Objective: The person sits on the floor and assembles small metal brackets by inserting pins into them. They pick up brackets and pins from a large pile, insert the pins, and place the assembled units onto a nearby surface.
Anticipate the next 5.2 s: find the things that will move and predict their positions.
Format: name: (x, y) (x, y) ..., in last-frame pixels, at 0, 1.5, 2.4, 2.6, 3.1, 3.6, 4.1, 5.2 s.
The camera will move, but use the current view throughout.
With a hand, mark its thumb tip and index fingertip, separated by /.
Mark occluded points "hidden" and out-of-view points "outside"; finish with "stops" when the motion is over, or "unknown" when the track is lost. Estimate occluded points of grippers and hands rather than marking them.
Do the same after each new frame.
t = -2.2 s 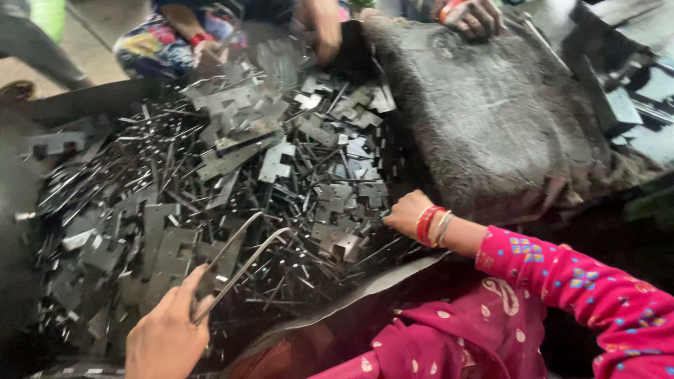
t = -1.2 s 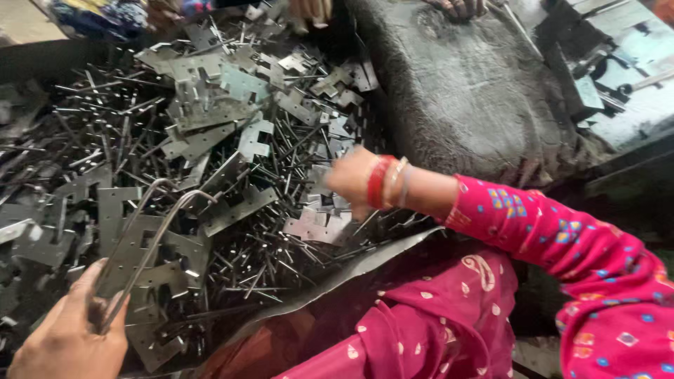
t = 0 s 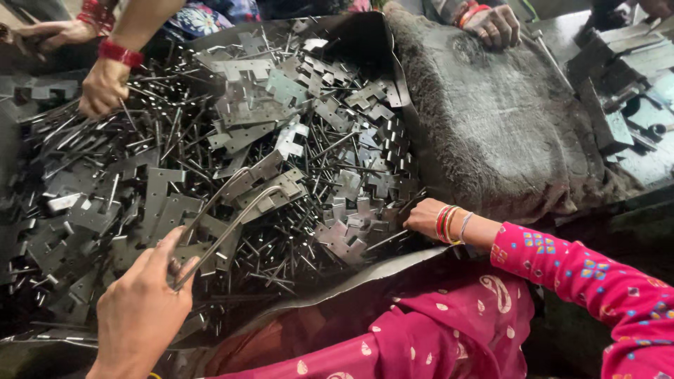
bent wire tongs: (221, 221) outside (35, 292) stops
notched metal hinge plate: hidden (254, 234) (252, 233) (256, 232) (337, 175) (272, 248) hidden (272, 233)
notched metal hinge plate: hidden hidden (112, 213) (112, 213) (112, 213) (149, 183) (132, 212) (263, 233)
left hand: (193, 263)/(177, 228) outside outside (14, 335)/(6, 351) (142, 233)/(127, 233) (175, 188)/(159, 187) (139, 194)/(153, 192) (268, 221)/(259, 209)
right hand: (419, 228)/(413, 228) (300, 208)/(297, 198) (303, 222)/(293, 208) (304, 223)/(295, 210) (373, 148)/(373, 149) (303, 249)/(275, 229) (283, 261)/(263, 251) (296, 228)/(291, 220)

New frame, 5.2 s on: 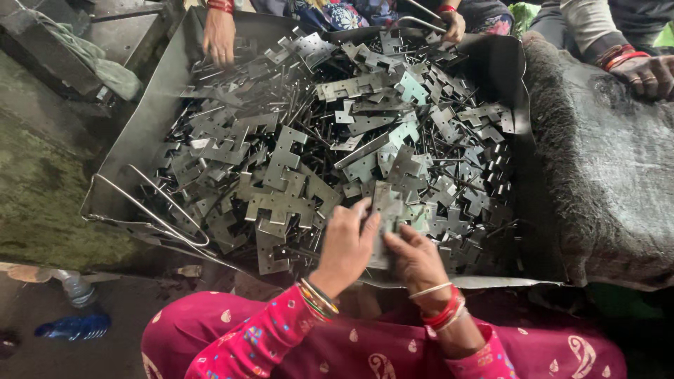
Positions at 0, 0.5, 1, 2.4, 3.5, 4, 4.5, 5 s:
notched metal hinge plate: (392, 223) outside outside hidden hidden hidden hidden hidden
notched metal hinge plate: (381, 221) (668, 170) (661, 184) hidden hidden hidden hidden hidden
notched metal hinge plate: (284, 158) (289, 144) (372, 170) (298, 170) (517, 174) (655, 174) (655, 174) hidden
notched metal hinge plate: hidden hidden hidden (452, 196) (526, 173) (663, 182) (663, 182) hidden
notched metal hinge plate: hidden hidden hidden hidden hidden (287, 188) (236, 178) (343, 209)
left hand: (372, 213)/(365, 200) (289, 151)/(274, 147) (342, 171)/(347, 173) (312, 174)/(319, 178) (287, 206)/(286, 192) (292, 205)/(284, 190) (229, 158)/(246, 156) (335, 207)/(341, 203)
right hand: (392, 229)/(386, 220) (653, 178)/outside (438, 214)/(442, 195) (455, 215)/(455, 210) (529, 192)/(533, 186) (587, 182)/(608, 176) (398, 200)/(398, 179) (406, 204)/(411, 185)

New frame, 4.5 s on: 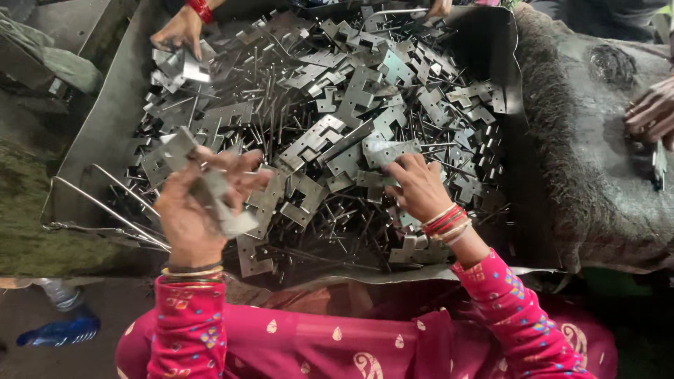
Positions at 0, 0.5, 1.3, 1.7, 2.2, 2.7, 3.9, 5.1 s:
notched metal hinge plate: (209, 184) (331, 206) (248, 159) (321, 208) (395, 198) (650, 155) hidden hidden
notched metal hinge plate: hidden hidden (435, 183) (332, 206) (405, 194) (662, 155) hidden hidden
notched metal hinge plate: hidden hidden hidden hidden hidden (248, 185) (354, 236) (338, 204)
notched metal hinge plate: hidden hidden hidden hidden hidden hidden (431, 214) (439, 204)
left hand: (199, 163)/(218, 159) (322, 204)/(328, 200) (276, 154)/(285, 158) (298, 181)/(337, 184) (314, 177)/(305, 170) (281, 186)/(259, 170) (348, 218)/(349, 206) (336, 218)/(327, 208)
right hand: (388, 191)/(387, 169) (397, 195)/(401, 175) (439, 200)/(442, 194) (338, 226)/(345, 214) (422, 211)/(415, 195) (636, 160)/(651, 156) (428, 205)/(434, 199) (445, 220)/(448, 203)

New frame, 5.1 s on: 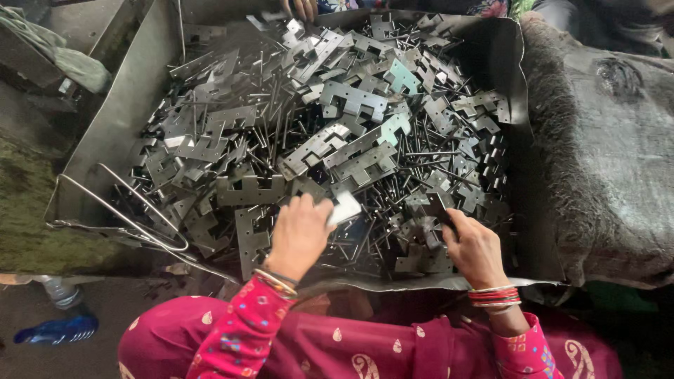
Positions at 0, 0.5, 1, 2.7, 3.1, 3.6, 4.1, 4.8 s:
notched metal hinge plate: (339, 208) (279, 181) (324, 192) (665, 160) (666, 164) (666, 164) (666, 164) hidden
notched metal hinge plate: (439, 211) (443, 213) (440, 214) (673, 165) outside outside outside hidden
notched metal hinge plate: hidden hidden hidden (263, 188) (205, 183) (332, 219) (299, 213) (353, 238)
notched metal hinge plate: hidden hidden hidden hidden hidden (430, 233) (425, 225) (415, 227)
metal pin: hidden hidden hidden hidden hidden hidden (299, 209) (354, 231)
left hand: (337, 222)/(328, 211) (299, 186)/(290, 187) (329, 209)/(318, 202) (267, 201)/(257, 181) (177, 166)/(215, 168) (324, 229)/(321, 225) (302, 189)/(313, 193) (347, 210)/(371, 211)
right hand: (444, 227)/(448, 210) (447, 225)/(452, 210) (444, 223)/(452, 207) (615, 171)/(627, 165) (420, 234)/(438, 225) (428, 248)/(439, 225) (429, 240)/(438, 216) (416, 216)/(419, 209)

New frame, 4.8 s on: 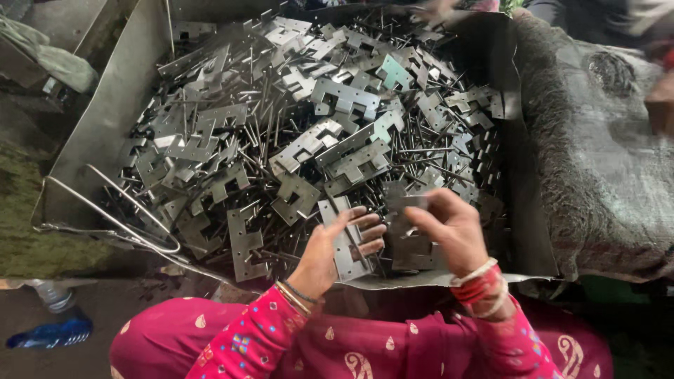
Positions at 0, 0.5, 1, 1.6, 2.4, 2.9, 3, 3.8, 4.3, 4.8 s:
notched metal hinge plate: (343, 238) (355, 240) (574, 147) (639, 157) (639, 157) (639, 157) (639, 157) hidden hidden hidden
notched metal hinge plate: (406, 226) (367, 238) (586, 145) (651, 162) (651, 162) (651, 162) (651, 162) hidden hidden hidden
notched metal hinge plate: hidden hidden hidden (269, 172) (332, 233) (267, 206) (296, 215) (376, 236) (641, 150) (627, 156)
notched metal hinge plate: hidden hidden hidden (427, 220) (439, 207) (435, 208) (422, 201) (389, 231) (660, 151) (643, 160)
metal pin: hidden hidden hidden hidden hidden (273, 212) (299, 218) (392, 220) hidden hidden
notched metal hinge plate: hidden hidden hidden hidden hidden hidden hidden hidden (252, 187) (313, 222)
left hand: (340, 209)/(364, 209) (354, 215)/(378, 211) (294, 194)/(308, 168) (281, 178)/(282, 174) (323, 237)/(317, 232) (272, 179)/(284, 182) (303, 194)/(314, 190) (333, 212)/(309, 202) (239, 170)/(230, 175) (320, 229)/(318, 223)
right hand: (409, 213)/(412, 207) (378, 259)/(378, 232) (591, 166)/(597, 160) (434, 221)/(438, 199) (448, 224)/(453, 210) (446, 219)/(450, 207) (430, 216)/(434, 203) (395, 250)/(388, 234) (639, 164)/(652, 160) (445, 219)/(449, 203)

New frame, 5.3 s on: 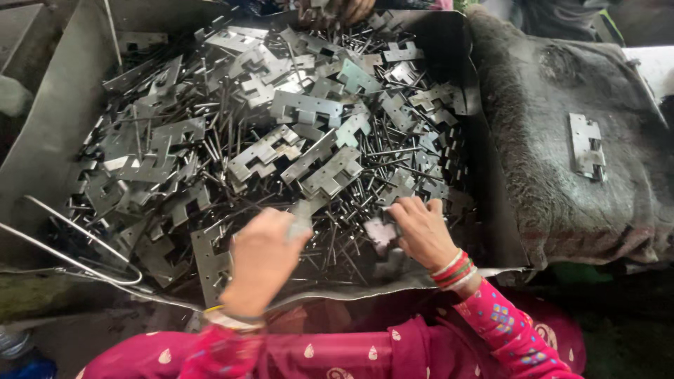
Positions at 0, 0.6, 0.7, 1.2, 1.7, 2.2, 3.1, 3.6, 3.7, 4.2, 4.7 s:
notched metal hinge plate: (299, 221) (303, 216) (257, 198) (310, 246) (340, 263) (449, 190) (555, 154) stops
notched metal hinge plate: hidden (432, 226) (430, 223) (326, 244) (347, 254) (461, 186) (568, 155) stops
notched metal hinge plate: hidden hidden hidden hidden hidden (192, 224) (305, 222) (363, 229) (359, 229) (290, 229) (307, 237)
notched metal hinge plate: hidden hidden hidden hidden hidden hidden hidden (401, 212) (411, 210) (395, 217) (319, 234)
left hand: (301, 233)/(290, 229) (312, 230)/(303, 217) (288, 216)/(285, 210) (293, 214)/(321, 214) (317, 220)/(317, 213) (201, 231)/(185, 235) (311, 232)/(304, 230) (349, 238)/(345, 234) (350, 234)/(345, 230) (298, 206)/(312, 205) (308, 211)/(327, 206)
right hand: (405, 235)/(394, 210) (423, 224)/(430, 216) (437, 219)/(443, 211) (350, 263)/(356, 244) (356, 267)/(353, 248) (462, 204)/(466, 189) (401, 206)/(418, 202) (407, 207)/(418, 203) (406, 213)/(418, 207) (393, 215)/(401, 199) (336, 245)/(336, 223)

